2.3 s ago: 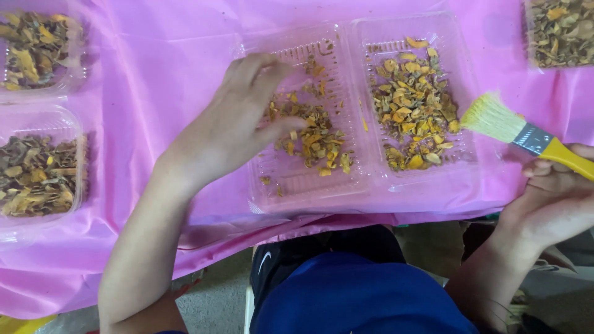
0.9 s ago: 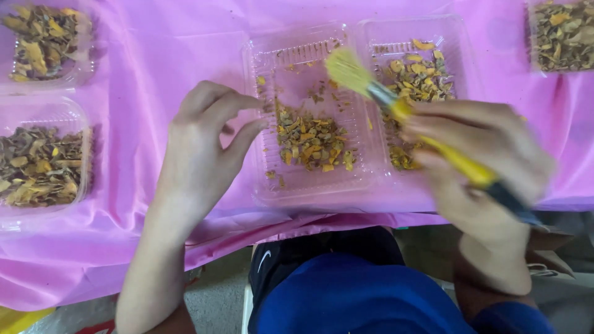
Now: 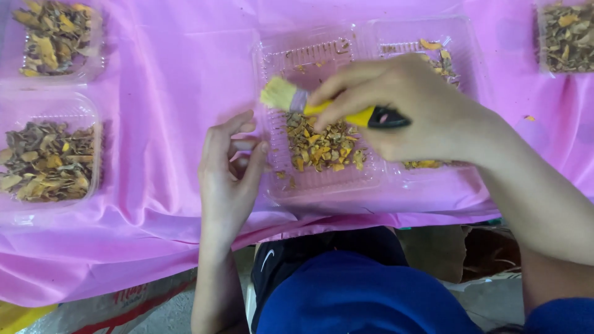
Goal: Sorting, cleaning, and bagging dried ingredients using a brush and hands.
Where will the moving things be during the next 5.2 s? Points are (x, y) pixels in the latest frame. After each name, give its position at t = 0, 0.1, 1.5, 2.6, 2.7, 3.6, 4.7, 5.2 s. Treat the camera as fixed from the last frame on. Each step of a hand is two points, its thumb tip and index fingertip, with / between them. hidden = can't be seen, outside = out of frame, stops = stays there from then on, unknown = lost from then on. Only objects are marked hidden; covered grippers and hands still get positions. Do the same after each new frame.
yellow-handled paintbrush: (329, 109) (343, 108) (437, 142) (419, 87) (479, 75) hidden (435, 155) outside
bunch of dried yellow-brown root slices: (320, 146) (320, 146) (315, 127) (300, 118) (309, 120) (326, 124) (319, 134) (448, 78)
left hand: (260, 145)/(254, 119) (260, 146)/(253, 120) (255, 144)/(257, 130) (284, 159)/(277, 120) (298, 178)/(287, 121) (276, 153)/(341, 103) (315, 139)/(328, 126) (456, 87)/(444, 103)
right hand: (365, 127)/(317, 130) (404, 131)/(335, 137) (485, 159)/(491, 176) (458, 101)/(443, 100) (502, 87)/(499, 92) unknown

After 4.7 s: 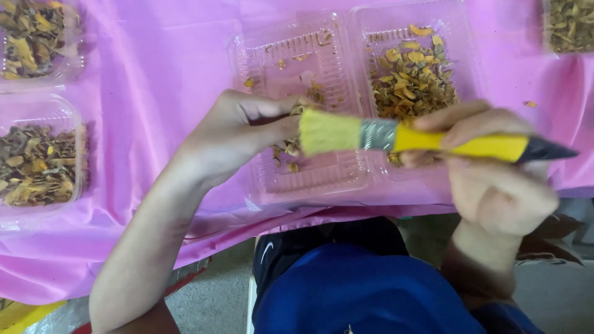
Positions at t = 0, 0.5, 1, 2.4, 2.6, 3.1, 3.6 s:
yellow-handled paintbrush: (422, 139) outside outside (481, 142) (432, 141) (569, 110) (584, 119)
bunch of dried yellow-brown root slices: (297, 121) (429, 54) (413, 102) stops
left hand: (299, 126)/(313, 113) (446, 66)/(434, 84) (306, 111)/(305, 108) (299, 108)/(299, 97) (301, 117)/(303, 104) (386, 92)/(379, 90) (332, 114)/(331, 126)
right hand: (464, 163)/(448, 152) outside outside (535, 171)/(520, 148) (474, 169)/(464, 144) outside outside

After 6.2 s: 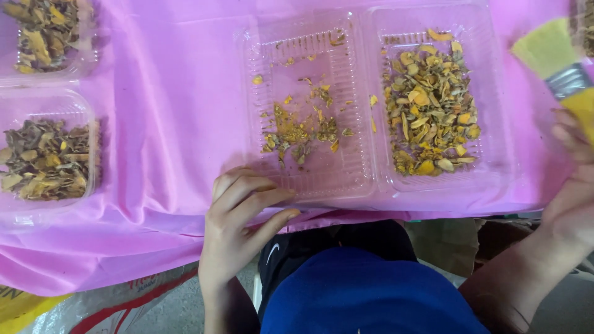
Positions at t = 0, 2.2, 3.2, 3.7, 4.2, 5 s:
yellow-handled paintbrush: (581, 104) (549, 107) stops
small clear zip bag: hidden (282, 97) (314, 188) (317, 196) (326, 176) (364, 207)
left hand: (296, 211)/(289, 196) (165, 115)/(175, 128) (313, 211)/(262, 197) (305, 208)/(268, 205) (278, 215)/(217, 211) (264, 278)/(270, 230)

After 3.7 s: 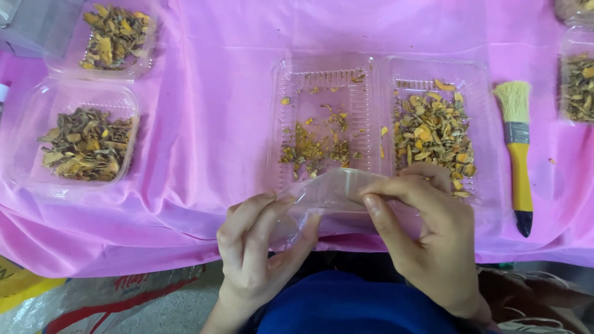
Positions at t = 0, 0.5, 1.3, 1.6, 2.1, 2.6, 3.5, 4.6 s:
small clear zip bag: (325, 199) (334, 184) (364, 208) (355, 202) (366, 195) (376, 238) (356, 131) (423, 125)
bunch of dried yellow-brown root slices: (431, 132) (431, 132) (431, 132) (431, 132) (431, 132) (431, 132) (436, 134) (463, 113)
left hand: (312, 211)/(282, 200) (287, 215)/(237, 200) (276, 251)/(282, 220) (289, 238)/(286, 221) (326, 225)/(263, 209) (377, 244)/(394, 194) (356, 178)/(363, 101) (415, 177)/(424, 95)
right hand: (367, 197)/(363, 196) (422, 186)/(404, 199) (421, 258)/(388, 215) (395, 232)/(403, 231) (391, 227)/(389, 213) (371, 258)/(362, 254) (438, 174)/(428, 122) (461, 132)/(451, 103)

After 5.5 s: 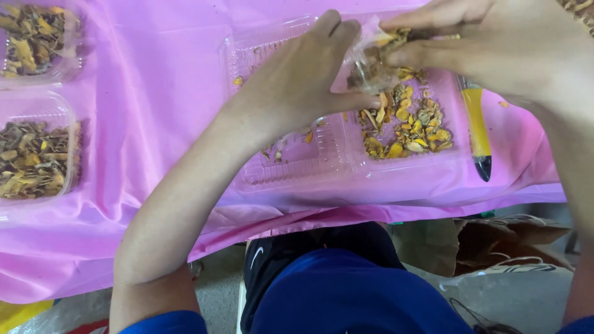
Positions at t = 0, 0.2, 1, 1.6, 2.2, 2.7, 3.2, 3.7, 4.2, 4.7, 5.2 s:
small clear zip bag: (364, 67) (368, 69) (362, 72) (359, 60) (299, 21) (326, 70) (331, 71) (339, 70) (348, 64) (340, 69) (336, 62)
bunch of dried yellow-brown root slices: (388, 48) (393, 46) (390, 64) (366, 63) (296, 25) hidden hidden hidden hidden hidden (324, 78)
handful of dried yellow-brown root slices: hidden hidden hidden hidden hidden (379, 100) (396, 61) (378, 38) (385, 41) (373, 44) (346, 47)
left hand: (380, 104)/(350, 55) (384, 110)/(356, 50) (376, 109)/(366, 45) (387, 100)/(373, 17) (361, 32)/(304, 26) (310, 90)/(326, 11) (334, 111)/(332, 27) (361, 106)/(343, 28) (369, 105)/(357, 16) (355, 99)/(358, 21) (356, 91)/(352, 18)
right hand: (394, 56)/(383, 30) (407, 55)/(390, 21) (402, 72)/(398, 50) (415, 34)/(396, 41) (422, 79)/(422, 43) (375, 123)/(359, 83) (391, 79)/(373, 53) (387, 38)/(382, 18) (392, 38)/(385, 22) (360, 71)/(343, 58) (382, 56)/(372, 68)

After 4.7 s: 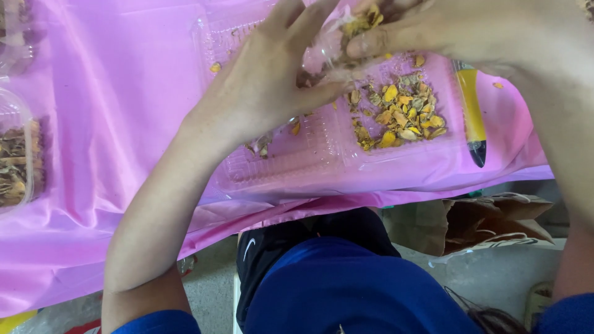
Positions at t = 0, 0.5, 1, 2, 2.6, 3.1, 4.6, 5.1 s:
small clear zip bag: (327, 54) (321, 47) (317, 38) (292, 56) (304, 63) (318, 68) (322, 34) (316, 22)
bunch of dried yellow-brown root slices: hidden (308, 65) (298, 54) (276, 79) (288, 80) (298, 77) (310, 50) (304, 37)
handful of dried yellow-brown root slices: (362, 24) (332, 28) hidden hidden hidden hidden hidden hidden
handful of dried yellow-brown root slices: (403, 111) (403, 111) (403, 111) (377, 122) (364, 121) (363, 134) (333, 16) (322, 4)
left hand: (344, 87)/outside (345, 79)/outside (345, 70)/(298, 27) (316, 89)/outside (327, 96)/outside (323, 109)/outside (355, 70)/outside (356, 43)/outside
right hand: (349, 56)/(329, 41) (371, 37)/(360, 51) (410, 32)/(428, 38) (406, 138)/(386, 110) (356, 161)/(355, 89) (359, 157)/(340, 127) outside/(376, 3) outside

